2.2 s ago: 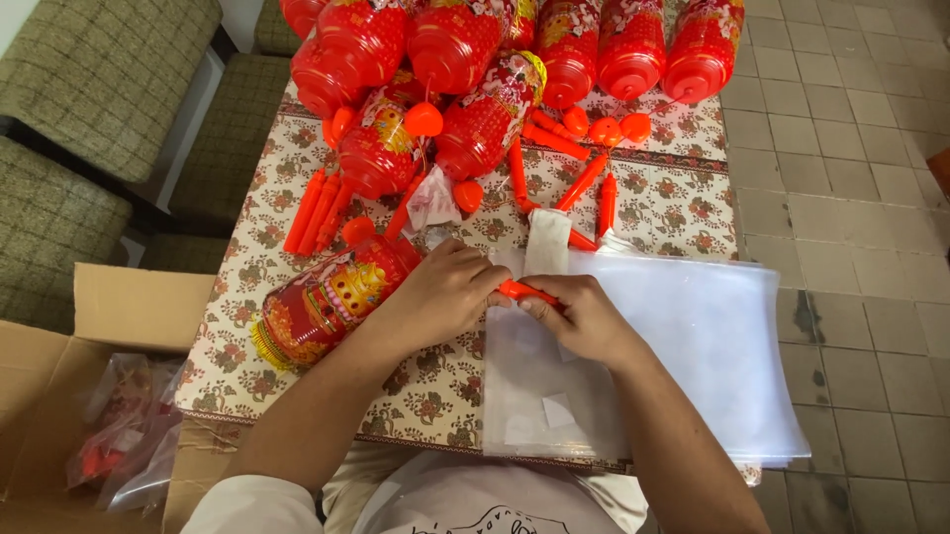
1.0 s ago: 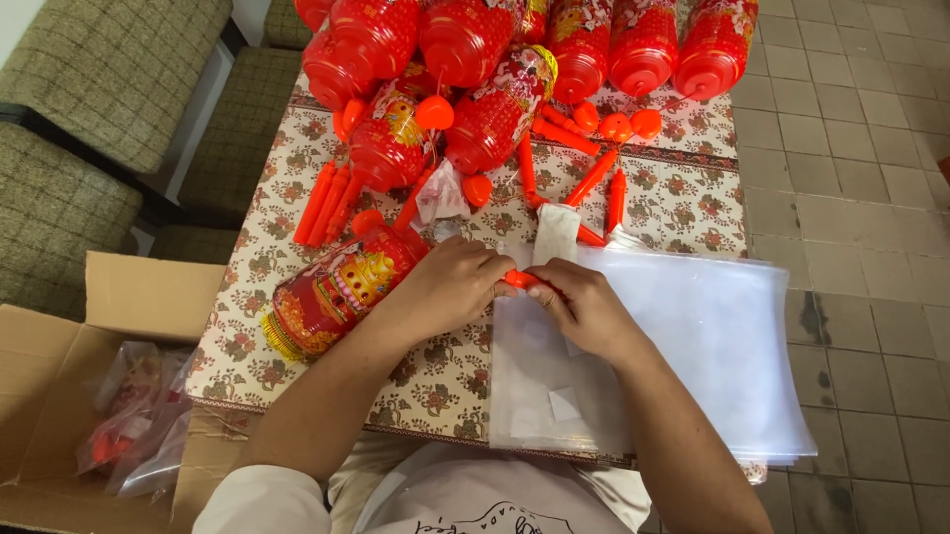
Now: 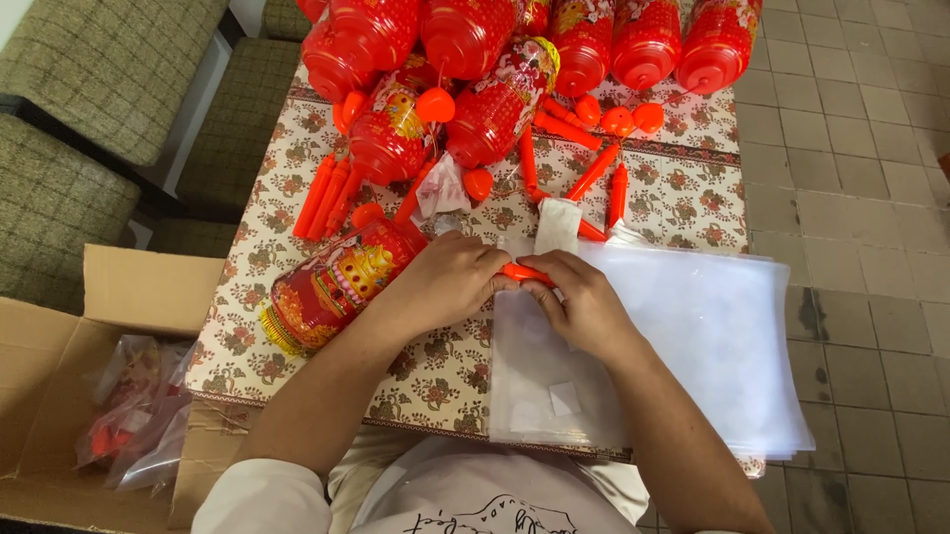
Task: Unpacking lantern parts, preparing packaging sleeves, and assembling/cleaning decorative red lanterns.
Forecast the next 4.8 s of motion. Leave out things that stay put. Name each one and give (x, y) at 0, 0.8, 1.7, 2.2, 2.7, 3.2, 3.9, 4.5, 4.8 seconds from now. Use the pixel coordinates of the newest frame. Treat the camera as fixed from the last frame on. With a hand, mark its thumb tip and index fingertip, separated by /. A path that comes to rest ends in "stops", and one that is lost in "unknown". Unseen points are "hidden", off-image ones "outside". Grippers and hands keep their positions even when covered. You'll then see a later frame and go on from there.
red plastic handle tube: (530, 274) (529, 274) (555, 250) (550, 279) (589, 258) (615, 225) (575, 232) (575, 223) (537, 253)
red handle tip with wire: (503, 268) (502, 266) (470, 324) (470, 324) (470, 324) (470, 324) (470, 324) (492, 303) (495, 254)
small blue battery: hidden hidden hidden (496, 280) (530, 281) (503, 223) (497, 232) (485, 222) (485, 222)
left hand: (515, 287)/(507, 267) (513, 285)/(505, 265) (515, 260)/(521, 252) (493, 238)/(525, 266) (530, 271)/(535, 264) (498, 227)/(498, 224) (476, 260)/(485, 249) (483, 319)/(490, 309) (496, 268)/(510, 244)
right hand: (524, 278)/(519, 265) (519, 282)/(517, 262) (550, 257)/(544, 230) (537, 285)/(555, 251) (593, 258)/(643, 205) (624, 226)/(649, 221) (576, 241)/(594, 242) (603, 236)/(588, 213) (560, 253)/(543, 237)

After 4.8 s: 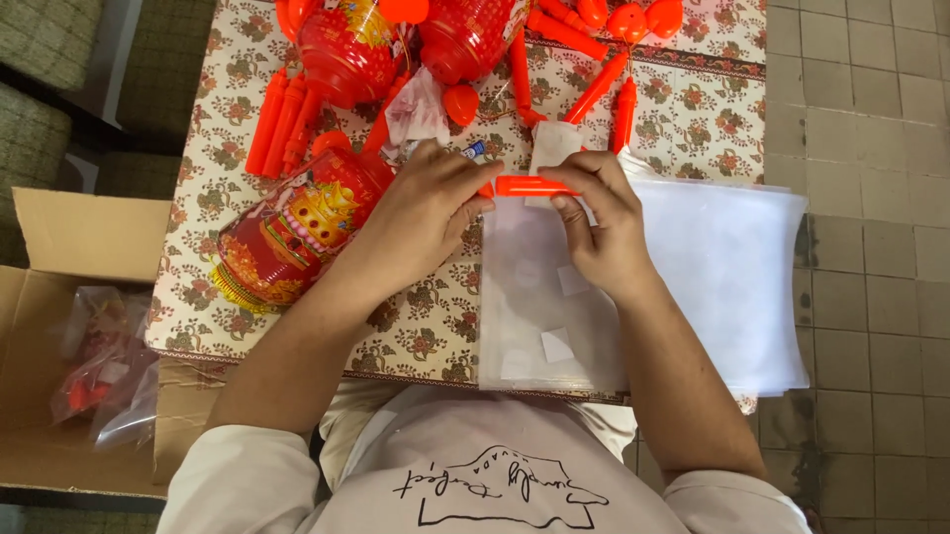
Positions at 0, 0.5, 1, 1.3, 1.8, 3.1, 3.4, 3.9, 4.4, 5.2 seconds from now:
red plastic handle tube: (534, 185) (525, 192) (531, 200) (535, 202) (533, 208) (536, 194) (540, 189) (515, 126) (520, 132) (520, 133)
red handle tip with wire: (485, 188) (471, 193) (481, 185) (478, 186) (478, 195) (478, 180) (480, 179) (448, 142) (454, 144) (454, 146)
white cleaning wipe: (555, 148) (555, 148) (555, 148) (555, 148) (555, 148) (555, 148) (555, 148) (555, 148) (540, 180) (531, 180)
left hand: (487, 204)/(503, 176) (488, 207)/(492, 183) (494, 199)/(499, 178) (493, 202)/(501, 182) (497, 207)/(501, 192) (484, 190)/(489, 173) (480, 184)/(488, 171) (448, 149)/(452, 126) (454, 148)/(458, 121) (459, 150)/(463, 123)
right hand: (561, 185)/(542, 166) (551, 191)/(534, 175) (536, 206)/(526, 188) (532, 214)/(536, 192) (526, 216)/(537, 198) (545, 205)/(552, 179) (553, 197)/(555, 178) (578, 167)/(589, 148) (538, 200)/(561, 136) (538, 178)/(535, 168)

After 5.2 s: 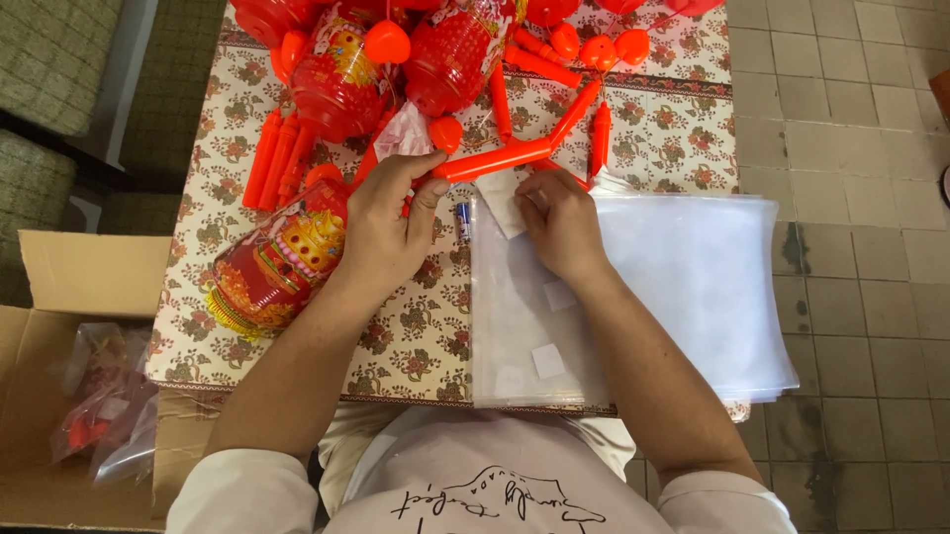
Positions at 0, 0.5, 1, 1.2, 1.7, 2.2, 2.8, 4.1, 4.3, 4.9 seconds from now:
red plastic handle tube: (497, 159) (494, 151) (502, 166) (485, 195) (484, 198) (483, 215) (492, 207) (495, 189) (498, 205) (487, 205)
red handle tip with wire: (436, 174) (433, 168) (453, 183) hidden hidden hidden hidden (440, 197) (443, 213) (444, 215)
white cleaning wipe: (502, 202) (535, 186) (574, 185) (509, 192) (511, 214) (495, 218) (505, 207) (530, 187) (533, 200) (511, 211)
left hand: (442, 177)/(444, 152) (437, 173)/(437, 149) (465, 191)/(462, 167) (480, 204)/(480, 183) (473, 202)/(478, 183) (483, 211)/(487, 209) (468, 204)/(484, 207) (463, 192)/(456, 176) (475, 207)/(473, 190) (473, 207)/(476, 195)
right hand: (522, 199)/(519, 191) (549, 187)/(540, 182) (566, 186)/(571, 186) (502, 216)/(510, 206) (506, 231)/(497, 192) (489, 225)/(493, 198) (497, 216)/(502, 189) (547, 220)/(513, 189) (535, 211)/(526, 179) (512, 216)/(508, 186)

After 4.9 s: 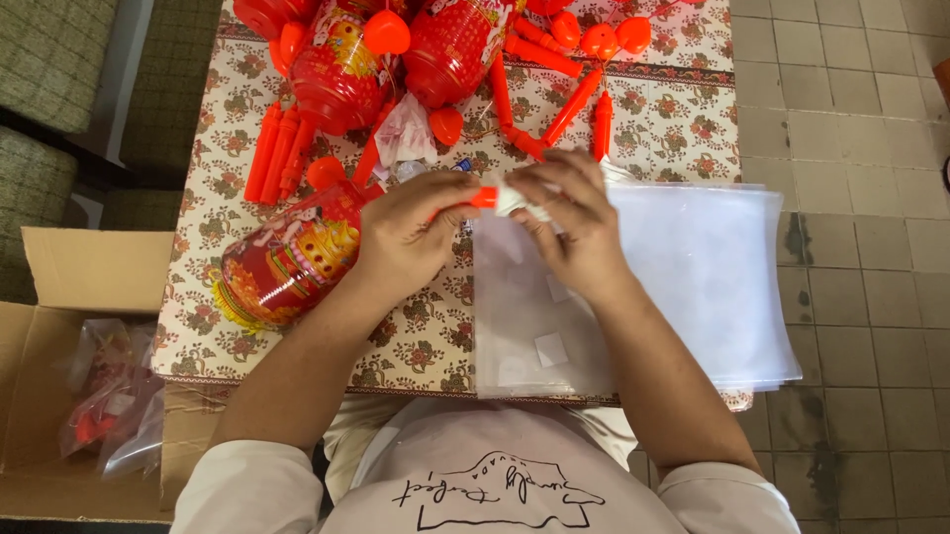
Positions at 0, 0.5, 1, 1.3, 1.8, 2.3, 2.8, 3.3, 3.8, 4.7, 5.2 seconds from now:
red plastic handle tube: (488, 197) (498, 196) (502, 198) (494, 202) (513, 184) (504, 200) (501, 201) (500, 200) (492, 209) (506, 224) (507, 219)
red handle tip with wire: (445, 208) (438, 198) (449, 210) (449, 210) (440, 201) (465, 203) (459, 199) (447, 203) hidden hidden hidden
white cleaning wipe: (514, 199) (529, 200) (533, 195) (524, 199) (569, 174) (545, 204) (540, 206) (540, 204) (519, 210) (525, 203) (498, 214)
left hand: (474, 199)/(477, 187) (470, 195)/(464, 178) (479, 210)/(477, 181) (483, 211)/(478, 182) (471, 200)/(467, 171) (471, 203)/(478, 198) (468, 204)/(474, 188) (467, 206)/(472, 189) (479, 221)/(466, 222) (467, 220)/(480, 235) (469, 214)/(479, 231)
right hand: (513, 208)/(509, 178) (519, 212)/(522, 177) (524, 206)/(529, 174) (519, 205)/(521, 178) (553, 186)/(552, 157) (534, 207)/(533, 190) (527, 215)/(535, 197) (527, 214)/(538, 196) (508, 223)/(516, 201) (515, 210)/(516, 198) (495, 224)/(492, 198)

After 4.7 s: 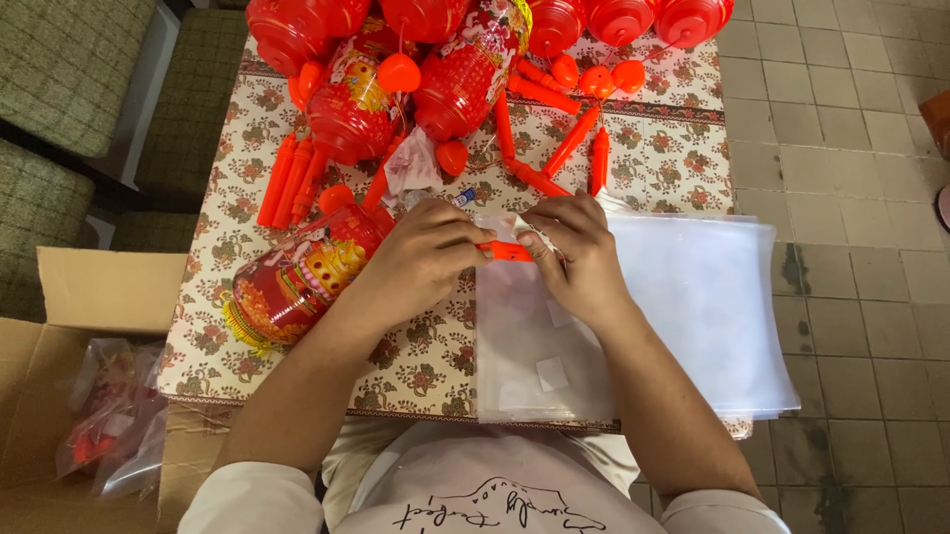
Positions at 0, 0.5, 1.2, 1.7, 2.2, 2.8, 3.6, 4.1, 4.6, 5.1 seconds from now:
red plastic handle tube: (509, 251) (510, 246) (501, 238) (503, 246) (506, 252) (510, 221) (531, 229) (558, 210) (537, 231) (542, 234)
white cleaning wipe: (527, 231) (501, 241) (514, 235) (519, 250) (523, 253) (540, 222) (563, 205) (526, 231) (580, 203) (598, 202)
left hand: (472, 246)/(484, 261) (474, 241)/(483, 257) (488, 244)/(487, 254) (484, 245)/(486, 253) (485, 251)/(484, 258) (469, 224)/(467, 231) (499, 269)/(498, 246) (497, 264)/(494, 249) (499, 269)/(494, 258) (500, 272)/(497, 259)
right hand: (518, 237)/(518, 226) (498, 251)/(496, 226) (503, 252)/(508, 234) (517, 241)/(512, 241) (520, 238)/(517, 248) (538, 221)/(530, 215) (549, 232)/(551, 212) (523, 247)/(522, 237) (563, 227)/(564, 218) (587, 216)/(587, 207)

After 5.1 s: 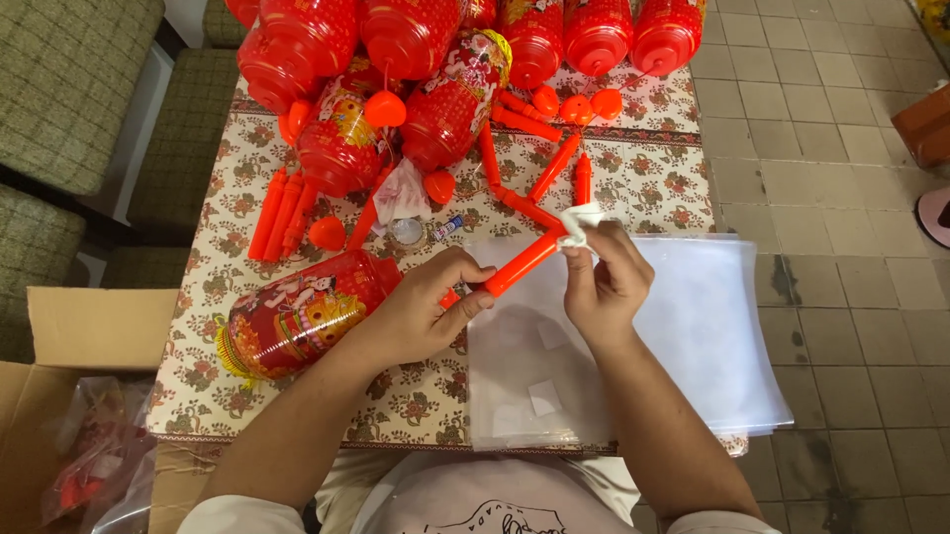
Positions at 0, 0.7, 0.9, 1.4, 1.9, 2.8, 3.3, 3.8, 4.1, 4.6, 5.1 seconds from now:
red plastic handle tube: (527, 260) (541, 227) (550, 225) (563, 213) (543, 217) (511, 277) (527, 263) (519, 270) stops
red handle tip with wire: (460, 294) (488, 259) (487, 263) (506, 239) (488, 252) (446, 283) stops
white cleaning wipe: (579, 227) (526, 239) (540, 237) (555, 222) (543, 222) (486, 267) (483, 254) (487, 264) (482, 264) (484, 263) (469, 273)
left hand: (488, 298)/(484, 285) (487, 275)/(488, 267) (488, 282)/(494, 250) (448, 282)/(464, 241) (474, 270)/(479, 252) (471, 266)/(476, 261) (473, 265)/(479, 261) (477, 273)/(485, 268) (471, 266)/(480, 257) (476, 276)/(482, 262) (473, 278)/(480, 262)
right hand: (569, 241)/(569, 231) (525, 251)/(516, 233) (544, 236)/(531, 224) (572, 218)/(547, 216) (550, 229)/(532, 223) (481, 285)/(475, 245) (486, 275)/(488, 249) (478, 281)/(482, 253) (487, 276)/(476, 251) (497, 287)/(496, 228) (502, 284)/(500, 226)

